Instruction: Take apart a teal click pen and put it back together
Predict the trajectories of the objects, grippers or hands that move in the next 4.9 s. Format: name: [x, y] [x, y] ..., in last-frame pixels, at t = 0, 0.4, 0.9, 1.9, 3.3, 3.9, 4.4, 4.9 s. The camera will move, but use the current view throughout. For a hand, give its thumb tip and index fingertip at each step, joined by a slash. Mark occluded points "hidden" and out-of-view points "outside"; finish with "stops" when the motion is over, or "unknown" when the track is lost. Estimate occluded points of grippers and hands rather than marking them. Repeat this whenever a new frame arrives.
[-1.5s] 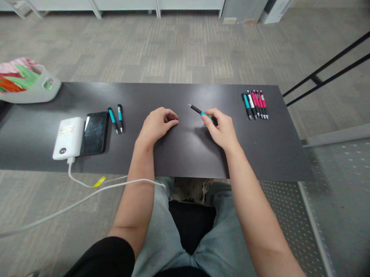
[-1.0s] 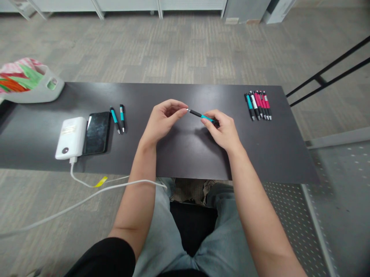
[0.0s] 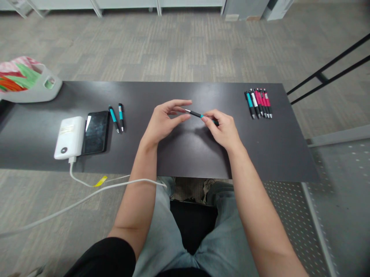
teal click pen: [202, 116] [203, 117] [202, 118] [203, 117] [220, 110] [251, 102] [247, 100] [247, 101]
left hand: [195, 117]/[189, 105] [196, 108]/[185, 114] [197, 109]/[186, 117] [199, 107]/[188, 113] [207, 118]/[200, 114] [199, 119]/[196, 117] [203, 122]/[199, 120] [204, 122]/[199, 121]
right hand: [198, 118]/[201, 120] [198, 118]/[200, 122] [198, 118]/[200, 122] [196, 119]/[199, 120] [215, 110]/[220, 107] [247, 108]/[250, 107] [245, 109]/[248, 110] [243, 109]/[248, 110]

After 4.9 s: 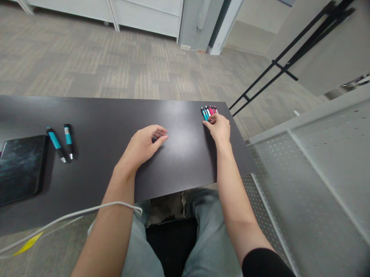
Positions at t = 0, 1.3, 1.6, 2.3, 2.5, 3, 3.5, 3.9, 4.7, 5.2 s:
teal click pen: [68, 140] [71, 145] [84, 129] [187, 132] [186, 134] [183, 137] [176, 135] [177, 131] stops
left hand: [173, 137]/[168, 136] [176, 134]/[178, 135] [172, 137]/[176, 138] [164, 128]/[163, 130] [173, 126]/[170, 124] [179, 124]/[176, 123] [169, 116]/[169, 122] [167, 113]/[167, 117] [153, 110]/[153, 113] [133, 132]/[132, 131]
right hand: [203, 122]/[207, 122] [87, 142]/[80, 145] [94, 130]/[88, 127] [185, 127]/[186, 122] [179, 130]/[177, 124] [179, 124]/[172, 139] [171, 127]/[166, 141] [164, 130]/[166, 132] [166, 130]/[169, 129] [165, 130]/[171, 131]

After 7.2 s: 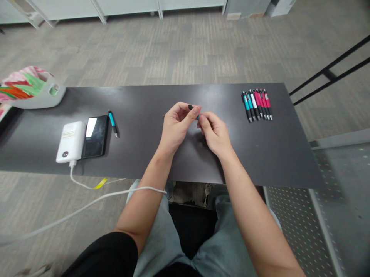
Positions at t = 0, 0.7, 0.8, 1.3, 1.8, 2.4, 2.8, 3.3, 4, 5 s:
teal click pen: [198, 117] [198, 118] [200, 120] [204, 122] [206, 121] [206, 122] [204, 123] [205, 123] [216, 121] [220, 116]
black pen grip section: hidden hidden hidden [182, 104] [164, 106] [171, 118] stops
white pen refill: hidden hidden hidden [195, 114] [197, 113] [197, 115] [193, 116] [196, 116] [205, 116] [186, 111]
left hand: [205, 103]/[191, 113] [203, 104]/[188, 113] [201, 102]/[187, 112] [190, 94]/[180, 105] [172, 101]/[161, 101] [177, 125]/[173, 113] [181, 124]/[178, 106] [173, 93]/[173, 100] [178, 120]/[182, 116] [183, 110]/[177, 116]
right hand: [192, 118]/[195, 122] [191, 118]/[194, 124] [189, 120]/[194, 120] [190, 120]/[195, 117] [195, 116]/[196, 120] [191, 118]/[196, 122] [189, 120]/[194, 124] [190, 118]/[195, 123] [203, 119]/[206, 122] [206, 114]/[208, 110]

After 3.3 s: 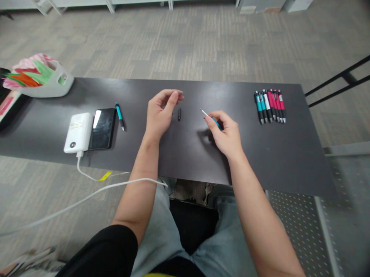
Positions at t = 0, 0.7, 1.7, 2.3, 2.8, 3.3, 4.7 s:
teal click pen: [216, 122] [226, 121] [231, 115] [224, 114] [218, 118] [213, 115] [215, 114]
white pen refill: [206, 114] [215, 115] [196, 109] [193, 113] stops
left hand: [184, 89]/[183, 96] [186, 117]/[190, 113] [192, 107]/[185, 113] [202, 124]/[194, 129] [195, 116]/[189, 121] [177, 105]/[175, 110] [191, 98]/[189, 98]
right hand: [201, 116]/[204, 122] [213, 117]/[215, 121] [217, 112]/[218, 109] [216, 111]/[213, 105] [210, 117]/[213, 117] [206, 113]/[206, 116] [212, 115]/[210, 113]

